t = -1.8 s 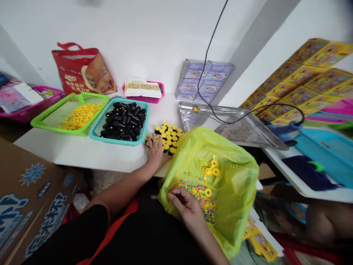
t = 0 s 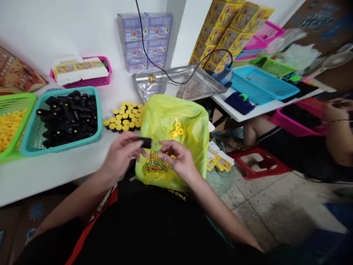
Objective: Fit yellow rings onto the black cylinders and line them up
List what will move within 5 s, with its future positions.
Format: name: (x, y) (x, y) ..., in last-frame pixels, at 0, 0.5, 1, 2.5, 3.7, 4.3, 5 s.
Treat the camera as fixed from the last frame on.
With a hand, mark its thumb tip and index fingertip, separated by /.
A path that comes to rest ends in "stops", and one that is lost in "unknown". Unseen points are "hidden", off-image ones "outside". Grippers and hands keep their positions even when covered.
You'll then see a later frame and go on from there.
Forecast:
black cylinder: (145, 142) (172, 150) (157, 161) (168, 152) (166, 156) (167, 157) (169, 158)
yellow ring cap: hidden hidden hidden (175, 150) (172, 156) (172, 158) (172, 152)
left hand: (139, 141)/(133, 136) (154, 146)/(154, 149) (147, 145)/(146, 149) (178, 159)/(171, 156) (175, 162)/(168, 158) (174, 151)/(170, 156) (170, 147)/(165, 156)
right hand: (161, 154)/(162, 147) (169, 156)/(171, 152) (156, 166)/(151, 162) (179, 149)/(178, 149) (172, 152)/(175, 153) (171, 151)/(173, 154) (176, 151)/(173, 152)

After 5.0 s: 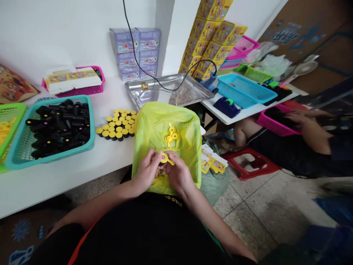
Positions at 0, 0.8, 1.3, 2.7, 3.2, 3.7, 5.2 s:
black cylinder: (162, 163) (159, 165) (117, 151) (113, 152) stops
yellow ring cap: (165, 158) (164, 161) (118, 149) (112, 148) stops
black cylinder: hidden hidden hidden (161, 160) (158, 168) (161, 164) (157, 159)
left hand: (162, 152)/(158, 162) (170, 169)/(163, 165) (123, 152)/(116, 151) (158, 157)/(155, 149) (153, 154)/(153, 156) (163, 167)/(165, 163) (164, 164)/(160, 158)
right hand: (168, 156)/(165, 157) (161, 161)/(162, 160) (152, 162)/(155, 162) (159, 166)/(161, 159) (152, 174)/(158, 171) (166, 155)/(164, 163) (174, 141)/(173, 142)

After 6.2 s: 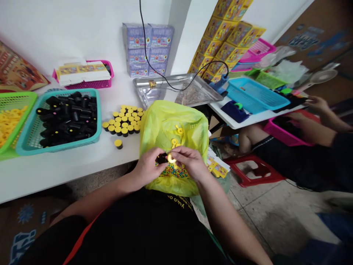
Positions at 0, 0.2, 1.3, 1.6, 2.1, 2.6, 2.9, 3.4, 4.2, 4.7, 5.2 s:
black cylinder: (162, 158) (161, 158) (170, 166) (168, 160) (167, 161) (167, 161) (166, 162) (166, 162) (168, 167) (169, 169) (165, 159)
yellow ring cap: (172, 158) (167, 158) (173, 163) (173, 158) (173, 160) (172, 160) (172, 161) (172, 161) (171, 161) (170, 162) (166, 153)
left hand: (166, 163)/(165, 157) (167, 164)/(164, 159) (174, 156)/(166, 164) (179, 165)/(171, 161) (177, 166)/(165, 167) (176, 167)/(165, 166) (174, 167)/(166, 168) (176, 168)/(165, 168) (173, 158)/(170, 164) (171, 156)/(166, 162) (165, 148)/(163, 155)
right hand: (172, 152)/(171, 154) (166, 153)/(168, 154) (172, 155)/(176, 160) (174, 151)/(174, 160) (172, 152)/(175, 161) (172, 153)/(174, 161) (170, 154)/(174, 161) (169, 154)/(174, 160) (170, 153)/(172, 159) (168, 154)/(171, 157) (173, 157)/(170, 153)

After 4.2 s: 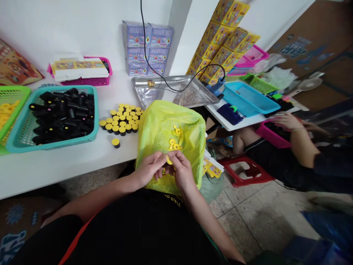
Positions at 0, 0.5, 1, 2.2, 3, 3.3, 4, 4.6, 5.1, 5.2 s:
black cylinder: (166, 166) (167, 169) (163, 158) (137, 148) (128, 145) stops
yellow ring cap: (169, 160) (168, 162) (164, 152) (142, 145) (128, 142) stops
black cylinder: hidden hidden hidden hidden hidden hidden (172, 164) (166, 160) (164, 162) (164, 162)
left hand: (171, 158)/(167, 163) (169, 155)/(164, 162) (163, 148)/(160, 154) (146, 148)/(142, 147) (90, 122)/(83, 124) unknown
right hand: (168, 153)/(170, 159) (166, 154)/(169, 157) (171, 157)/(168, 153) (163, 156)/(160, 154) (161, 156)/(163, 158) (161, 155)/(162, 158) (172, 167)/(170, 162) (163, 166)/(165, 160) (177, 150)/(177, 146) (177, 150)/(176, 144)

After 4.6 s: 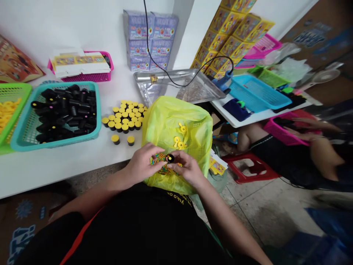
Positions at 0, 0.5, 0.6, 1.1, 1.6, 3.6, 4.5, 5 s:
black cylinder: (170, 158) (168, 160) (168, 161) (169, 161) (167, 160) (174, 163) (170, 164) (165, 163)
yellow ring cap: hidden hidden (178, 143) (178, 154) (173, 159) (180, 156) (176, 158) (173, 164)
left hand: (166, 160)/(165, 153) (175, 166)/(172, 159) (175, 166)/(172, 160) (174, 167)/(171, 161) (174, 164)/(170, 160) (179, 152)/(172, 160) (174, 151)/(171, 161) (173, 168)/(171, 166)
right hand: (167, 164)/(169, 158) (181, 147)/(181, 143) (180, 147)/(180, 141) (180, 151)/(178, 153) (175, 156)/(181, 153) (177, 161)/(178, 154) (172, 162)/(176, 157) (169, 168)/(170, 161)

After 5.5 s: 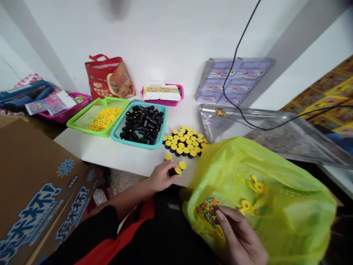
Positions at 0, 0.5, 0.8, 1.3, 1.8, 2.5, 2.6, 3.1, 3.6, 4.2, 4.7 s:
black cylinder: hidden hidden hidden hidden (229, 203) (212, 212) (220, 212) (232, 211) (232, 213) (233, 209) (235, 211)
yellow ring cap: hidden hidden hidden hidden hidden hidden hidden hidden (248, 207) (259, 225) (249, 217)
left hand: (181, 175)/(180, 169) (160, 151)/(162, 149) (143, 140)/(145, 139) (144, 138)/(145, 132) (228, 211)/(226, 201) (221, 200)/(221, 198) (220, 199)/(222, 198) (239, 223)/(243, 215) (239, 224)/(239, 215) (238, 220)/(239, 214) (247, 226)/(241, 215)
right hand: (218, 216)/(217, 211) (216, 216)/(215, 213) (213, 214)/(211, 212) (221, 211)/(218, 211) (225, 208)/(224, 197) (209, 216)/(207, 205) (212, 214)/(212, 203) (234, 217)/(234, 208) (251, 207)/(248, 202) (269, 222)/(263, 235) (253, 210)/(251, 219)

